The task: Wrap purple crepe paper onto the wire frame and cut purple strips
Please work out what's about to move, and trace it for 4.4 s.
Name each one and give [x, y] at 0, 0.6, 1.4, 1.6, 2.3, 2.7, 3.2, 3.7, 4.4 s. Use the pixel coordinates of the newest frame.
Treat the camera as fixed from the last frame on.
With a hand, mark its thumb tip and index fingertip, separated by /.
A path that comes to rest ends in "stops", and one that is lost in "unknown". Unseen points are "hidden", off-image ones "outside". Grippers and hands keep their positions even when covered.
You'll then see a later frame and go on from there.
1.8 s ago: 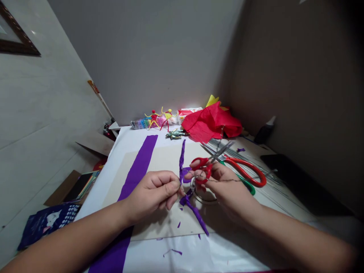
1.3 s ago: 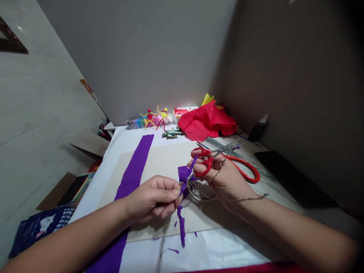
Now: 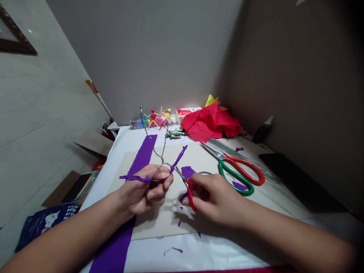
wire figure with purple-wrapped arms: [163, 163] [160, 163] [163, 164] [162, 164] [176, 192] [190, 208] [167, 207] [162, 208] [159, 214]
small red-handled scissors: [187, 184] [185, 185] [186, 183] [188, 181] [216, 157] [215, 158] [198, 173] [193, 175] [192, 180]
left hand: [170, 175]/[166, 186] [169, 175]/[165, 187] [170, 175]/[163, 185] [171, 174]/[162, 185] [175, 191]/[171, 201] [185, 194]/[186, 206] [166, 184]/[161, 199] [160, 187]/[150, 195] [159, 192]/[150, 199]
right hand: [190, 200]/[198, 198] [189, 198]/[200, 198] [194, 191]/[199, 195] [194, 189]/[198, 193] [201, 165]/[201, 155] [197, 170]/[199, 158] [202, 179]/[203, 173] [201, 177]/[204, 173] [201, 174]/[205, 177]

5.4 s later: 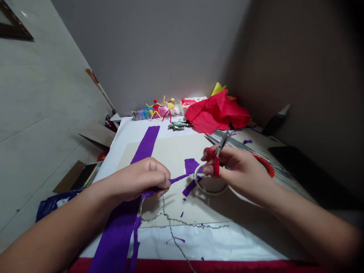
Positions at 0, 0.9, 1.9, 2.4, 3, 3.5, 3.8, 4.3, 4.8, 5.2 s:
wire figure with purple-wrapped arms: [164, 211] [182, 190] [177, 185] [167, 180] stops
small red-handled scissors: [217, 154] [217, 152] [209, 157] [198, 169] [192, 174] stops
left hand: [170, 186]/[161, 196] [183, 184]/[188, 183] [181, 169]/[182, 174] [169, 162]/[166, 172] [165, 163]/[163, 174] [165, 162]/[163, 173] [164, 162]/[163, 172] stops
right hand: [203, 170]/[204, 165] [201, 168]/[202, 155] [197, 172]/[196, 163] [205, 176]/[207, 171] [204, 179]/[207, 179] [203, 177]/[208, 181] stops

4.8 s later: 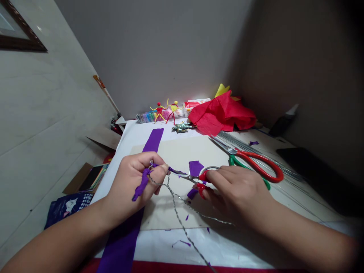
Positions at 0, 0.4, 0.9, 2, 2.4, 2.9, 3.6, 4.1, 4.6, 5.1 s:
wire figure with purple-wrapped arms: [168, 186] [170, 186] [169, 188] [169, 189] [169, 189] [178, 190] stops
small red-handled scissors: [196, 179] [196, 179] [196, 180] [197, 182] [206, 170] [199, 179] [201, 178] [201, 176] [202, 175] [215, 162]
left hand: [166, 164]/[166, 177] [167, 166]/[167, 177] [168, 167]/[168, 177] [169, 167]/[167, 180] [169, 164]/[168, 175] [176, 168]/[179, 172] [176, 168]/[179, 168] stops
right hand: [207, 184]/[211, 187] [208, 185]/[213, 188] [210, 187]/[214, 191] [208, 186]/[213, 192] [204, 182]/[219, 189] [210, 188]/[211, 183] [211, 186]/[211, 183] [212, 185]/[214, 183] [213, 179]/[218, 183] [211, 177]/[227, 182]

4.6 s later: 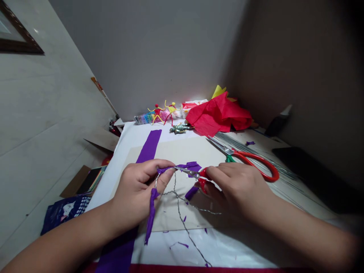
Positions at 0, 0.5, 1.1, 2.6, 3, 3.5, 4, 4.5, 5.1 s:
wire figure with purple-wrapped arms: [174, 190] [173, 190] [174, 201] [176, 208] [173, 210] [172, 211] [165, 204] [152, 207] [151, 217]
small red-handled scissors: [197, 176] [209, 162] [219, 167] [209, 181] [207, 182] [206, 185] [213, 169] [198, 184] [199, 200]
left hand: [172, 172]/[176, 171] [170, 170]/[175, 170] [171, 180]/[179, 176] [190, 196]/[193, 204] [190, 199]/[189, 214] [190, 205]/[185, 217] [182, 197]/[188, 198] [172, 198]/[160, 218] [175, 214]/[151, 231]
right hand: [208, 179]/[213, 184] [206, 177]/[221, 182] [213, 172]/[214, 167] [207, 187]/[200, 175] [206, 192]/[202, 179] [205, 195]/[200, 182] [204, 187]/[204, 179] [210, 195]/[214, 191] [209, 216]/[220, 207]

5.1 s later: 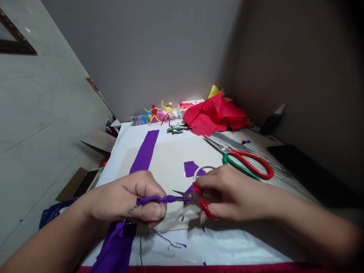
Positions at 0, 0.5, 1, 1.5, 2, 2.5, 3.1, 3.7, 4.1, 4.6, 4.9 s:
wire figure with purple-wrapped arms: [145, 216] [145, 217] [143, 217] [145, 215] [167, 209] [177, 190] [178, 189] [183, 194] [182, 195] [182, 194] [180, 190]
small red-handled scissors: [195, 198] [195, 197] [196, 197] [206, 167] [202, 173] [205, 166] [210, 167] [196, 175] [199, 174] [200, 172] [204, 166]
left hand: [168, 212]/[145, 230] [166, 210]/[146, 228] [166, 208]/[148, 226] [167, 207]/[148, 226] [182, 201]/[171, 219] [179, 177]/[179, 188] [180, 176]/[174, 194] [186, 178]/[181, 194] [187, 180]/[182, 198] [186, 182]/[176, 200] [185, 184]/[189, 188]
right hand: [205, 213]/[215, 204] [207, 206]/[217, 203] [203, 204]/[209, 207] [201, 182]/[201, 186] [189, 196]/[186, 177] [199, 179]/[197, 169] [201, 177]/[199, 164] [200, 180]/[196, 166] [202, 185]/[191, 169] [201, 183]/[193, 170] [199, 182]/[193, 167]

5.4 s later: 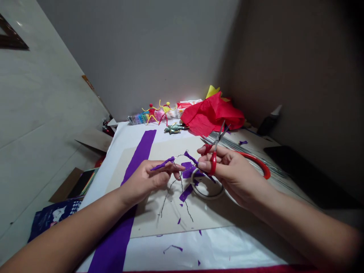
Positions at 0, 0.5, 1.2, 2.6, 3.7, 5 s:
wire figure with purple-wrapped arms: [178, 173] [171, 182] [177, 191] [180, 184] [171, 211] [162, 209]
small red-handled scissors: [214, 150] [202, 166] [206, 169] [206, 157] [190, 187] [189, 184]
left hand: [171, 171]/[183, 169] [184, 174]/[185, 184] [190, 195]/[184, 207] [184, 177]/[187, 186] [177, 195]/[163, 222] [172, 194]/[160, 210]
right hand: [201, 164]/[200, 152] [190, 184]/[192, 165] [192, 184]/[190, 162] [192, 171]/[195, 157] [197, 193]/[200, 192] [198, 187]/[198, 185]

